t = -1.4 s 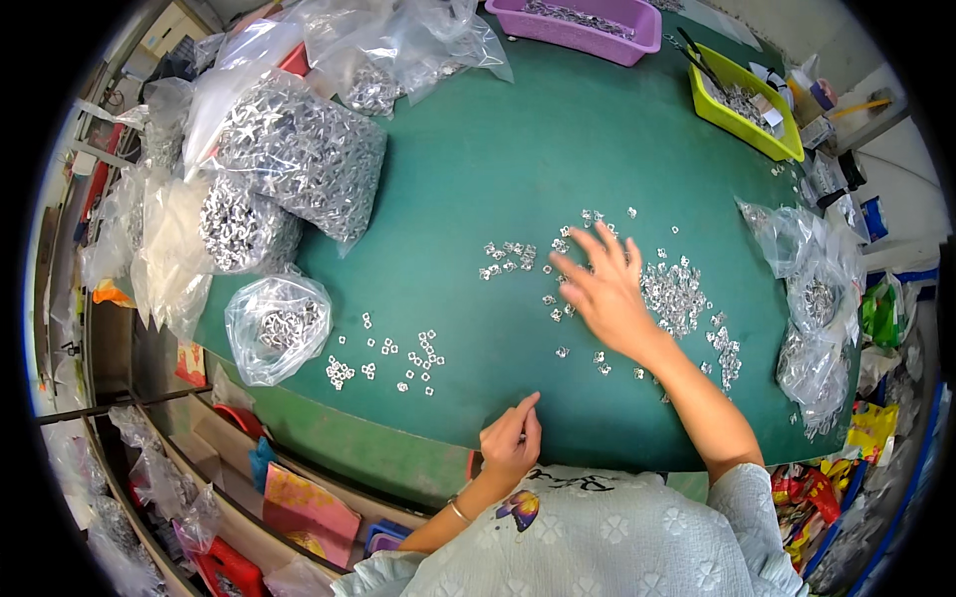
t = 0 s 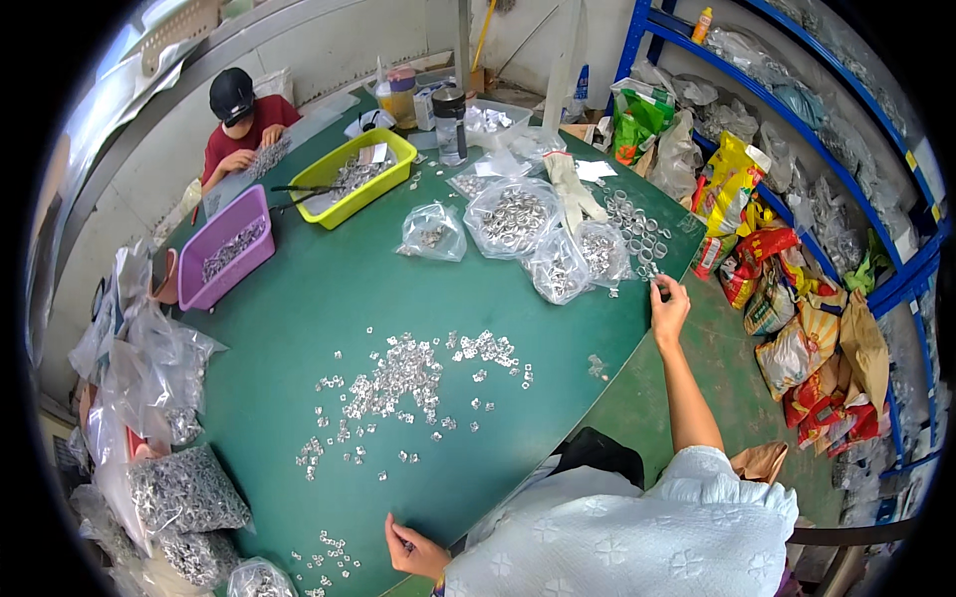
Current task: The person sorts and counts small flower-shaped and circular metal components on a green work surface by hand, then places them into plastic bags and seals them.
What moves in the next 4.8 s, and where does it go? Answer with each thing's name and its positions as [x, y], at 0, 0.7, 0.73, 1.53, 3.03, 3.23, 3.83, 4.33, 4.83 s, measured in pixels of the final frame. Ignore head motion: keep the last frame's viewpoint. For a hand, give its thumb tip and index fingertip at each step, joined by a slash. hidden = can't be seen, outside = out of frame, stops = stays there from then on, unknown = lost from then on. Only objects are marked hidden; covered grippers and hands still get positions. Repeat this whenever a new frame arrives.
left hand: [393, 527]/[388, 516] [393, 527]/[387, 518] [393, 526]/[387, 517] [391, 528]/[384, 519] [393, 529]/[387, 520] [398, 527]/[392, 518] [405, 527]/[398, 517] [413, 528]/[403, 517] [416, 528]/[408, 517]
right hand: [652, 285]/[655, 279] [609, 301]/[617, 295] [608, 300]/[616, 294] [641, 252]/[643, 254] [628, 215]/[641, 217] [652, 208]/[658, 201] [494, 401]/[488, 392] [470, 400]/[456, 382] [445, 423]/[416, 405]

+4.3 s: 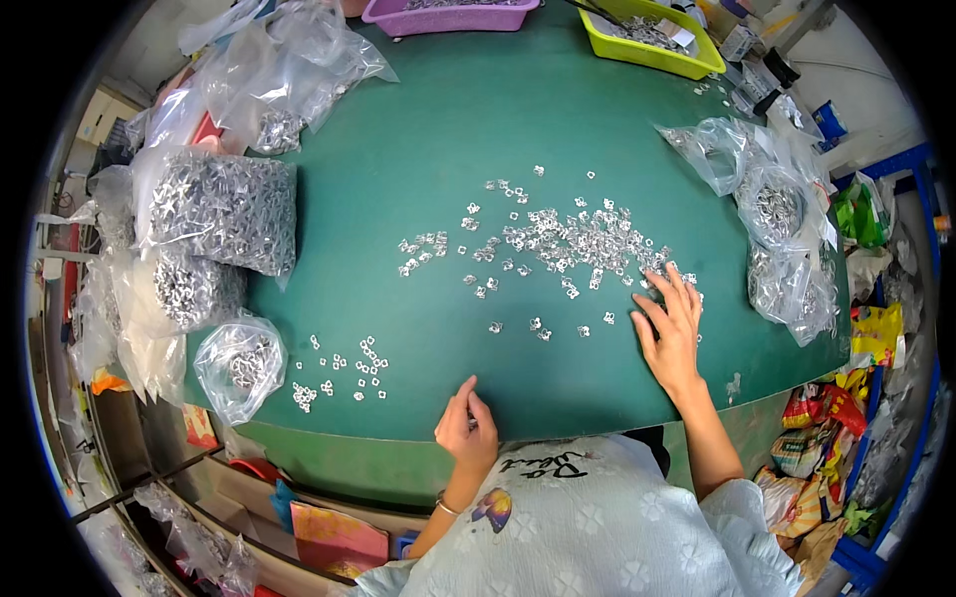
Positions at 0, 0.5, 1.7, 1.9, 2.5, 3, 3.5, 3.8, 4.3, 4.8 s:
pile of silver flower-shaped metal pieces: [589, 242] [585, 257] [614, 261] [618, 260] [609, 263] [618, 264] [608, 264] stops
right hand: [626, 318]/[629, 292] [586, 319]/[576, 281] [532, 277]/[527, 247] [535, 283]/[529, 250] [516, 292]/[505, 264] [536, 297]/[529, 265] [538, 345]/[524, 308] [538, 366]/[520, 330] [562, 363]/[560, 308] [530, 385]/[515, 339]

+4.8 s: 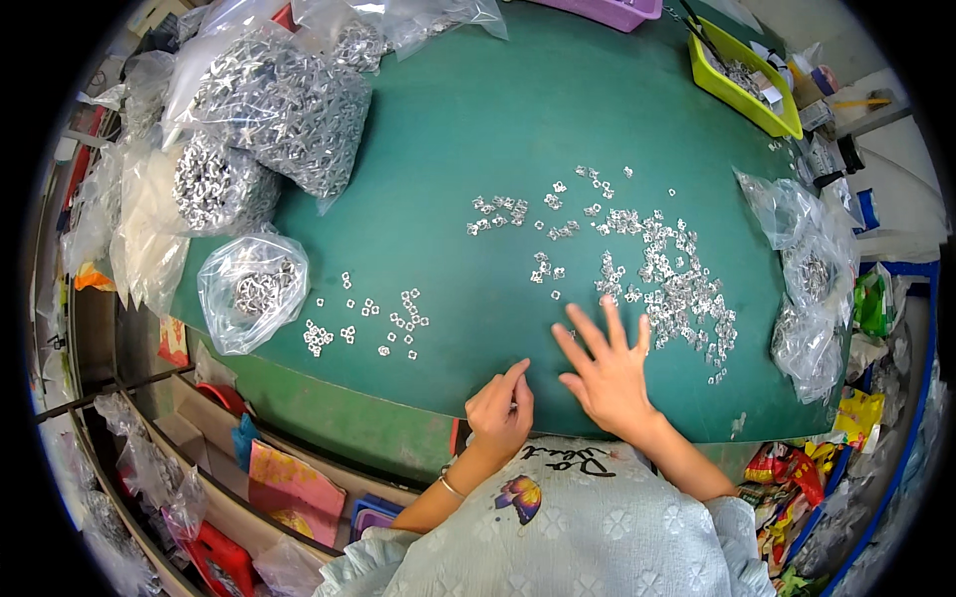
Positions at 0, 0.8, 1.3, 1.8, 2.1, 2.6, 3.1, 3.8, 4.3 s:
right hand: [561, 379]/[561, 330] [603, 341]/[609, 296] [557, 376]/[578, 314] [595, 352]/[612, 300] [630, 346]/[646, 308] [526, 358]/[545, 292] [481, 387]/[482, 324] [508, 389]/[500, 333] [433, 355]/[413, 305]

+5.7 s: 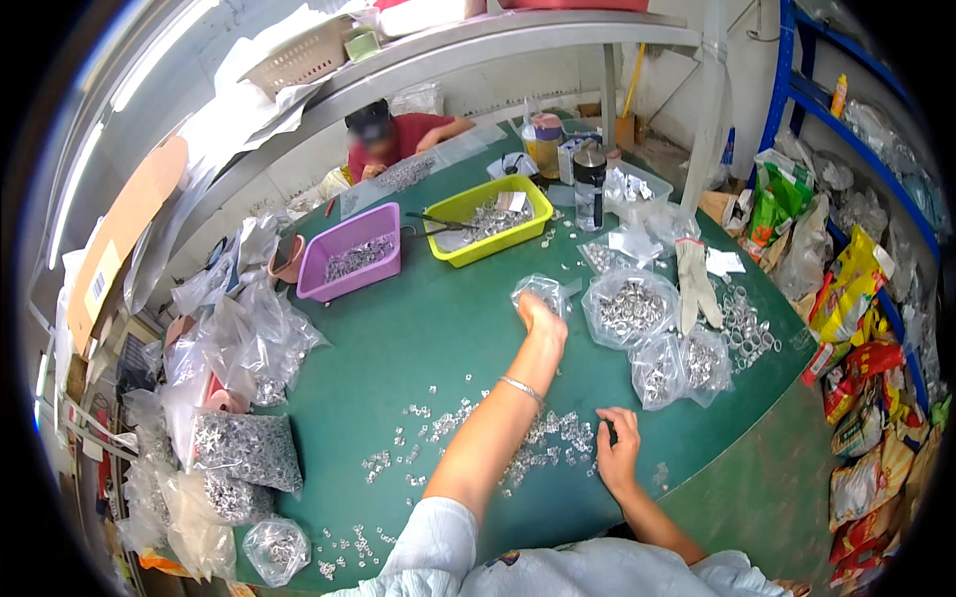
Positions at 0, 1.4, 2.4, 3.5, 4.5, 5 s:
pile of silver flower-shaped metal pieces: [550, 439] [550, 439] [509, 446] [498, 431] [502, 429] [518, 404]
left hand: [527, 289]/[536, 275] [541, 326]/[541, 317] [446, 462]/[436, 434] [475, 513]/[466, 487] [442, 499]/[441, 459] [411, 543]/[393, 519]
right hand: [603, 426]/[600, 413] [557, 291]/[556, 281] [469, 428]/[463, 406] [435, 443]/[433, 438] [473, 473]/[452, 454] [531, 438]/[521, 413]

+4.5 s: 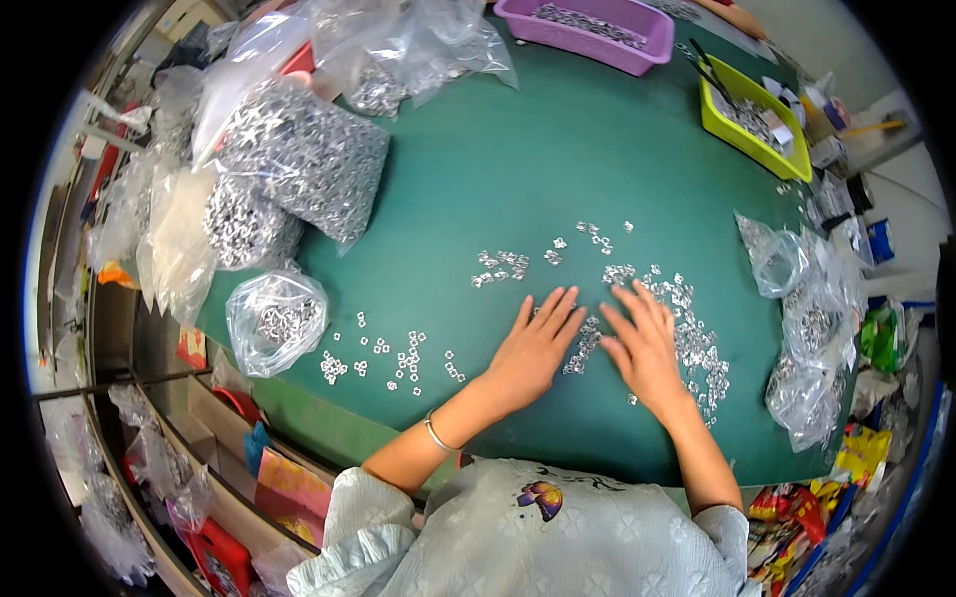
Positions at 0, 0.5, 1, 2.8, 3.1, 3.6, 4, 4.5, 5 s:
pile of silver flower-shaped metal pieces: [684, 337] [689, 313] [710, 351] [674, 345] [684, 343] [683, 334] [690, 343] [702, 352] [709, 357]
left hand: [540, 349]/[578, 307] [463, 378]/[464, 338] [580, 372]/[596, 332] [663, 91]/[661, 83] [661, 248]/[669, 238] [642, 320]/[650, 312] [640, 317]/[647, 307] [605, 326]/[609, 315] [461, 377]/[454, 368]
right hand: [602, 348]/[599, 314] [668, 351]/[681, 322] [604, 380]/[608, 344] [695, 362]/[703, 345] [670, 378]/[678, 354] [685, 363]/[693, 345] [662, 331]/[667, 315] [657, 352]/[663, 346] [642, 369]/[637, 365]

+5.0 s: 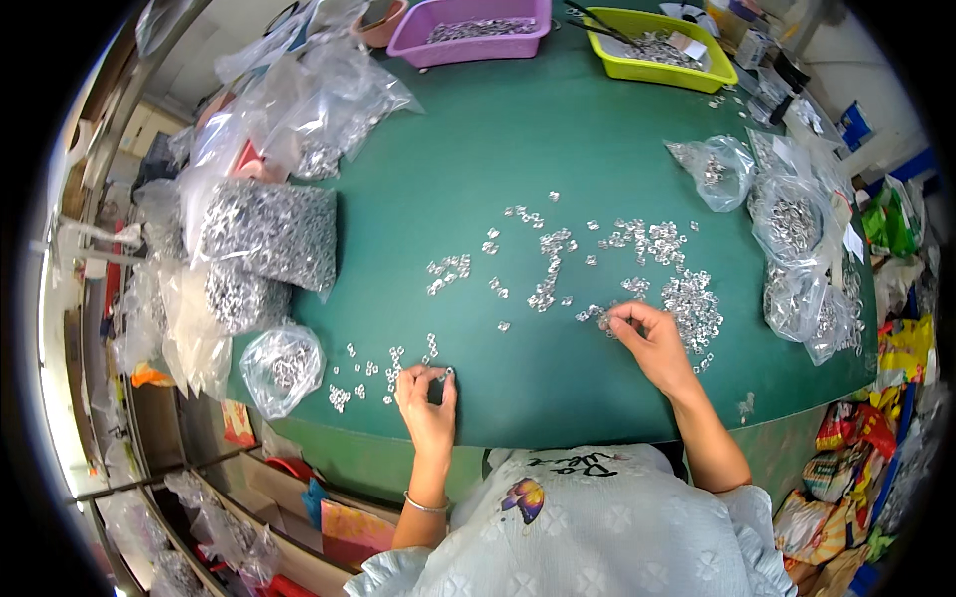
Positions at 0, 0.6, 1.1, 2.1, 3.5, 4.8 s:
pile of silver flower-shaped metal pieces: [672, 291] [674, 294] [643, 281] [639, 270] [641, 287] [643, 281]
left hand: [451, 380]/[441, 374] [428, 383]/[417, 374] [576, 365]/[592, 329] [622, 360]/[638, 345] [580, 383]/[595, 354] [559, 346]/[565, 328]
right hand: [610, 325]/[604, 322] [682, 334]/[708, 300] [629, 345]/[636, 313] [680, 291]/[685, 282] [677, 354]/[683, 336] [642, 353]/[647, 335]

